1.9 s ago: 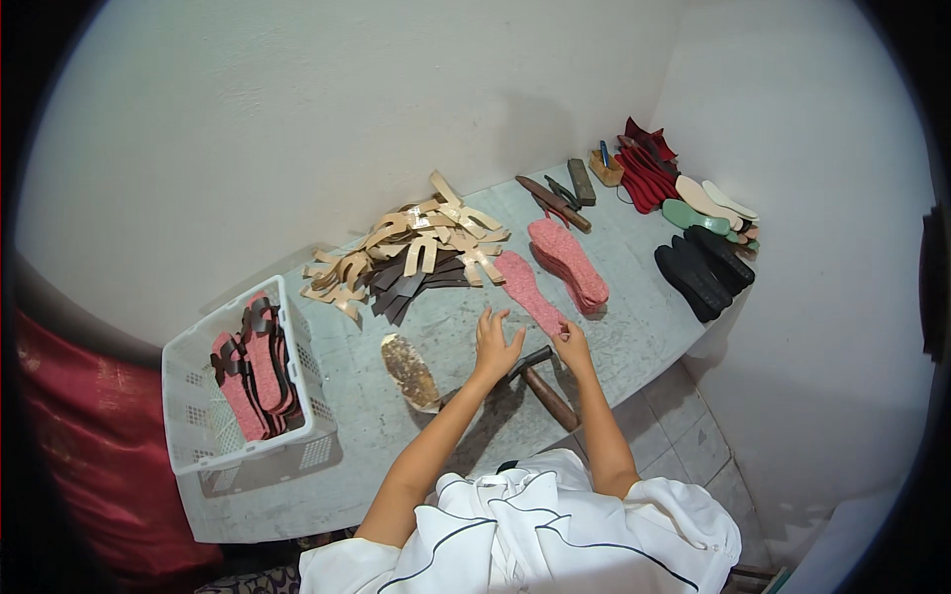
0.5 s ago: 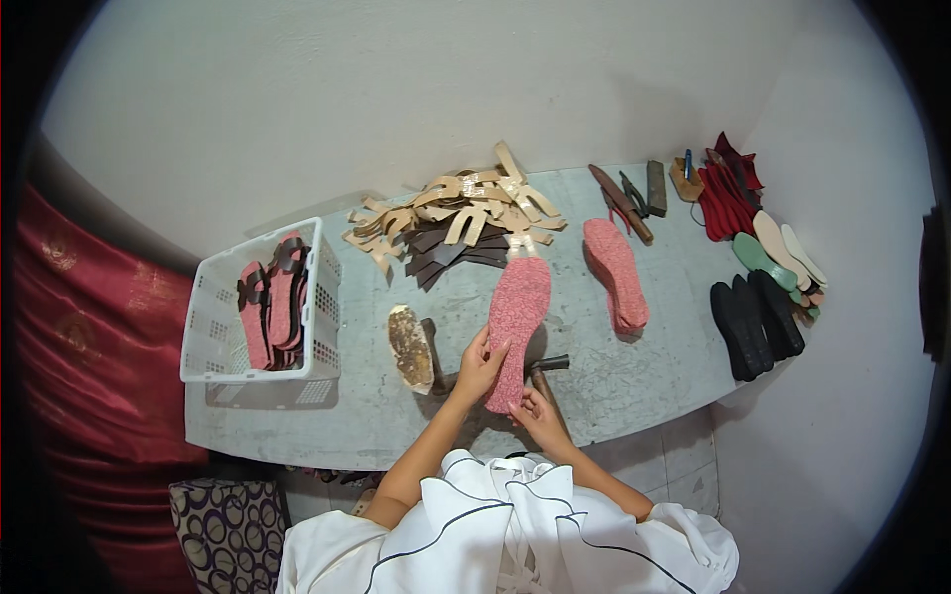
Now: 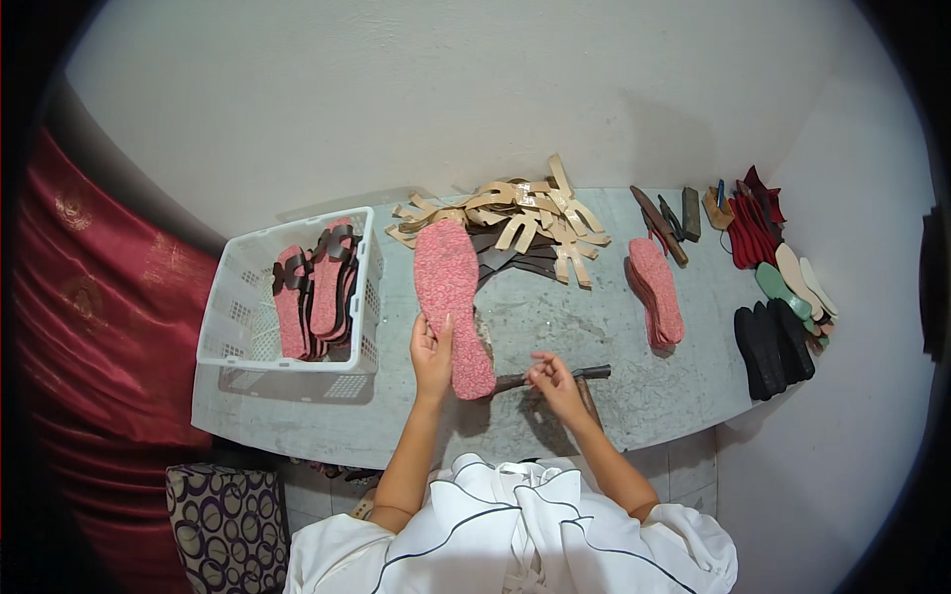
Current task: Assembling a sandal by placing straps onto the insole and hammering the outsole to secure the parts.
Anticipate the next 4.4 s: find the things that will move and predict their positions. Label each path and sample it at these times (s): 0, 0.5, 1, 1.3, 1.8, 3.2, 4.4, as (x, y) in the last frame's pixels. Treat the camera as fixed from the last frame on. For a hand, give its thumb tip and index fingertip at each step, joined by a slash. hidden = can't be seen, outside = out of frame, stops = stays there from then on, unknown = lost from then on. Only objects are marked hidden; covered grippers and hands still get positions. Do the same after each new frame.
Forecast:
pink insole with tan underside: (453, 307) (439, 329) (433, 326) (438, 325) (438, 329) (482, 373) (490, 373)
dark brown H-shaped strap: hidden hidden (502, 257) (505, 257) (502, 255) (483, 337) (488, 339)
left hand: (452, 323)/(445, 306) (431, 338)/(430, 323) (427, 337)/(426, 322) (431, 334)/(431, 319) (429, 336)/(431, 323) (474, 380)/(464, 352) (466, 399)/(478, 397)
right hand: (532, 374)/(532, 358) (508, 288)/(509, 274) (493, 265)/(494, 257) (500, 270)/(500, 254) (502, 251)/(499, 255) (529, 306)/(524, 297) (535, 311)/(533, 300)

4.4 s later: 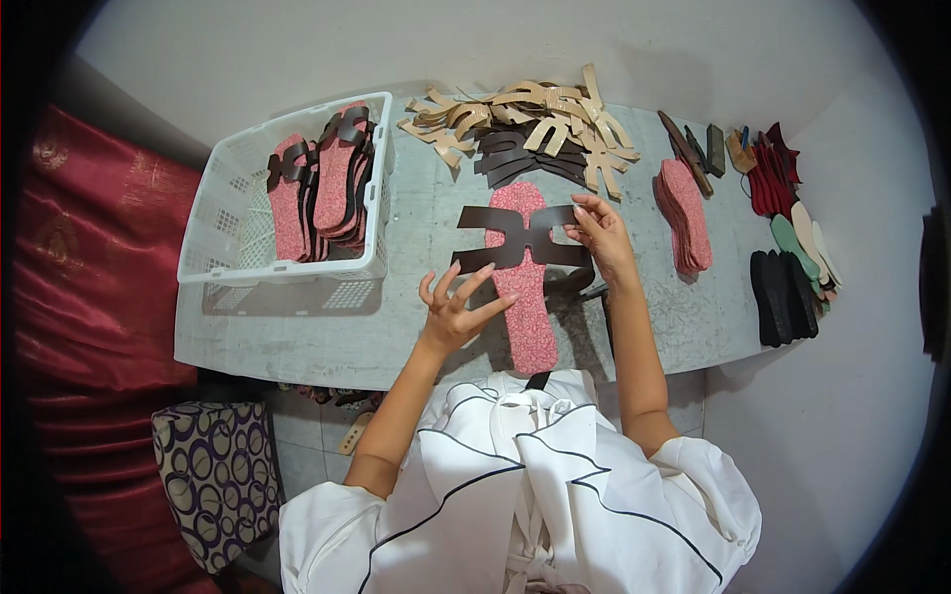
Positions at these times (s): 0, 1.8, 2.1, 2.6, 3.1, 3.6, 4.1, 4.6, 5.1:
dark brown H-shaped strap: (525, 238) (519, 236) (520, 235) (521, 235) (521, 237) (521, 237) (517, 241) (508, 259) (500, 285)
right hand: (578, 211)/(574, 200) (539, 271)/(527, 248) (538, 270)/(527, 246) (536, 270)/(527, 246) (536, 270)/(527, 246) (496, 292)/(526, 244) (515, 309)/(526, 243) (541, 333)/(525, 267) (565, 341)/(527, 294)

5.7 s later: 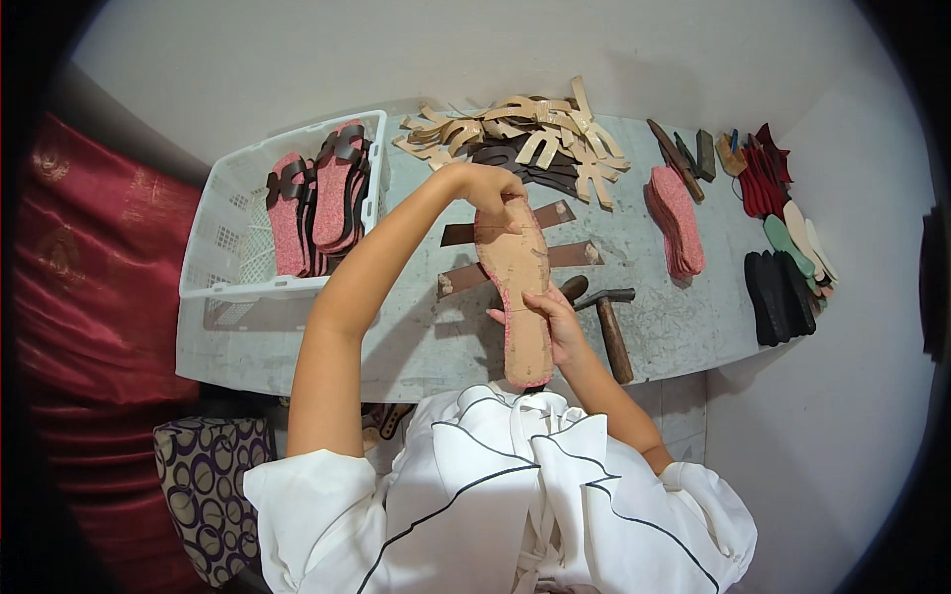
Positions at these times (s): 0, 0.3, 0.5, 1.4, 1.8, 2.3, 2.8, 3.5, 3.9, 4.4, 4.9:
pink insole with tan underside: (520, 285) (523, 286) (524, 287) (518, 281) (497, 281) (506, 280) stops
left hand: (513, 236)/(513, 215) (513, 236)/(515, 213) (513, 237)/(520, 213) (511, 235)/(524, 215) (501, 234)/(517, 213) (499, 254)/(456, 214) (492, 260)/(461, 237) (493, 257)/(471, 234) (495, 257)/(464, 233) (499, 258)/(465, 231) (474, 241)/(464, 229)
right hand: (529, 297)/(521, 266) (530, 292)/(522, 266) (532, 292)/(524, 268) (523, 290)/(511, 290) (504, 286)/(493, 279) (512, 290)/(507, 282) (518, 287)/(511, 279) (522, 291)/(526, 307) (525, 289)/(527, 307) stops

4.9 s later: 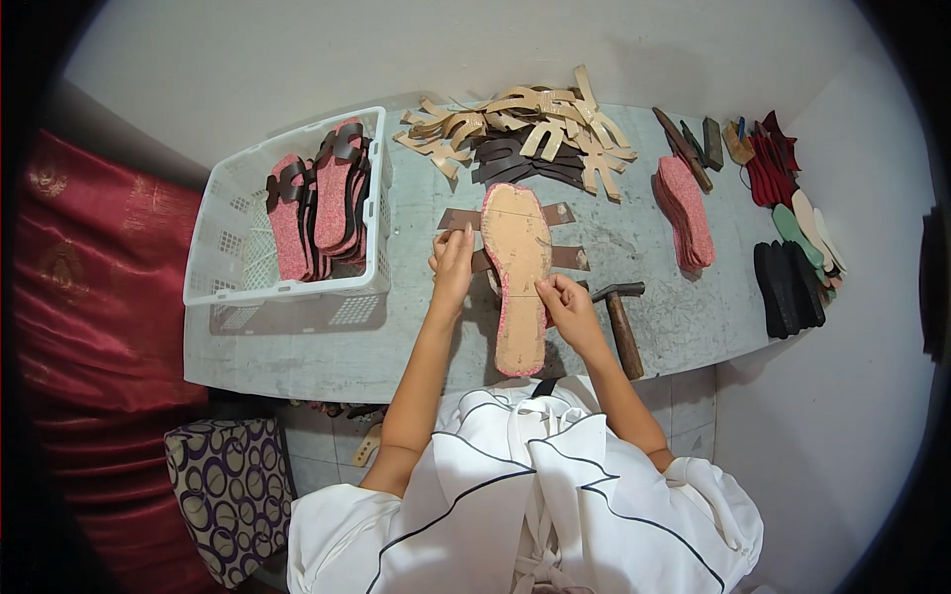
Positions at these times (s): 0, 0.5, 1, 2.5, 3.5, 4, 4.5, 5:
left hand: (480, 237)/(470, 225) (481, 242)/(470, 225) (493, 246)/(472, 225) (494, 242)/(468, 229) (495, 246)/(471, 226) (489, 249)/(471, 215) (489, 251)/(484, 214) (501, 278)/(505, 224)
right hand: (540, 283)/(539, 298) (533, 285)/(537, 301) (532, 285)/(538, 303) (534, 288)/(536, 305) (506, 284)/(519, 240) stops

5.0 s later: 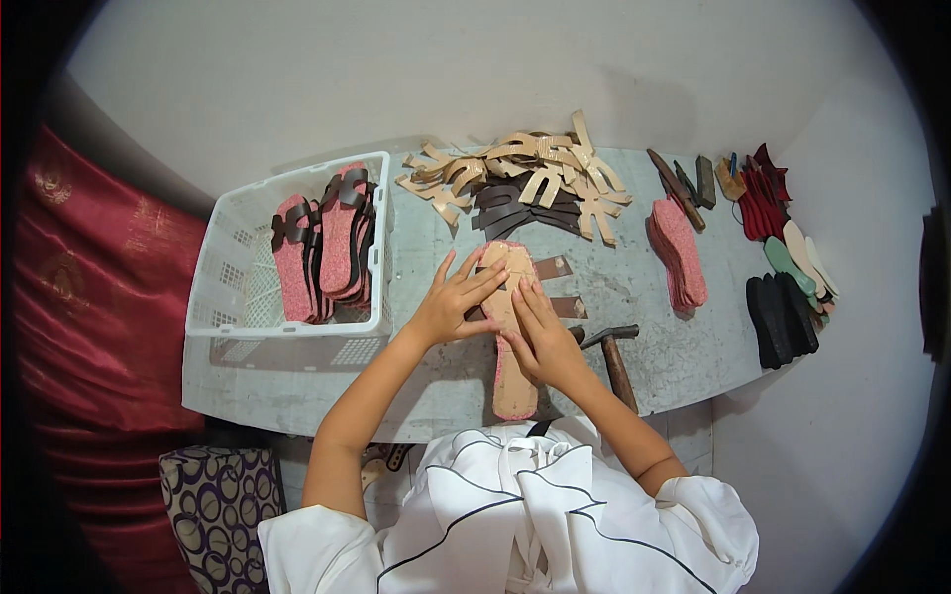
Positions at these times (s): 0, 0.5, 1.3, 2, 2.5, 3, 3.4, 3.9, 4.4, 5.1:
left hand: (500, 325)/(505, 273) (501, 337)/(508, 274) (500, 337)/(507, 273) (500, 339)/(510, 274) (495, 338)/(511, 277) (492, 340)/(512, 285) (487, 352)/(515, 290) (491, 345)/(516, 290) (485, 339)/(515, 290) (495, 335)/(515, 290)
right hand: (511, 336)/(520, 293) (559, 264)/(564, 268) (523, 283)/(536, 290) (518, 308)/(516, 285) (523, 316)/(517, 284) (520, 320)/(529, 277) (555, 315)/(566, 281) (579, 308)/(580, 321) (529, 313)/(538, 312) (506, 324)/(526, 309)

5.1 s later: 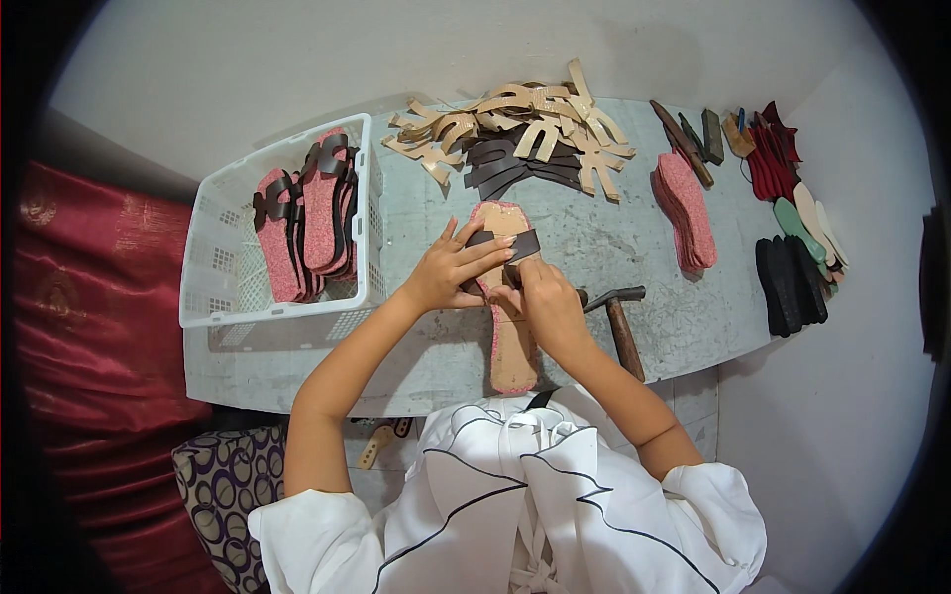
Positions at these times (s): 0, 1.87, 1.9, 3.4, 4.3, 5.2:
left hand: (491, 303)/(511, 255) (486, 331)/(490, 225) (486, 330)/(489, 225) (488, 248)/(461, 200) (486, 286)/(455, 244) (512, 296)/(490, 242)
right hand: (501, 293)/(523, 275) (513, 283)/(522, 239) (512, 283)/(522, 239) (519, 284)/(498, 248) (524, 283)/(503, 246) (524, 285)/(524, 233)

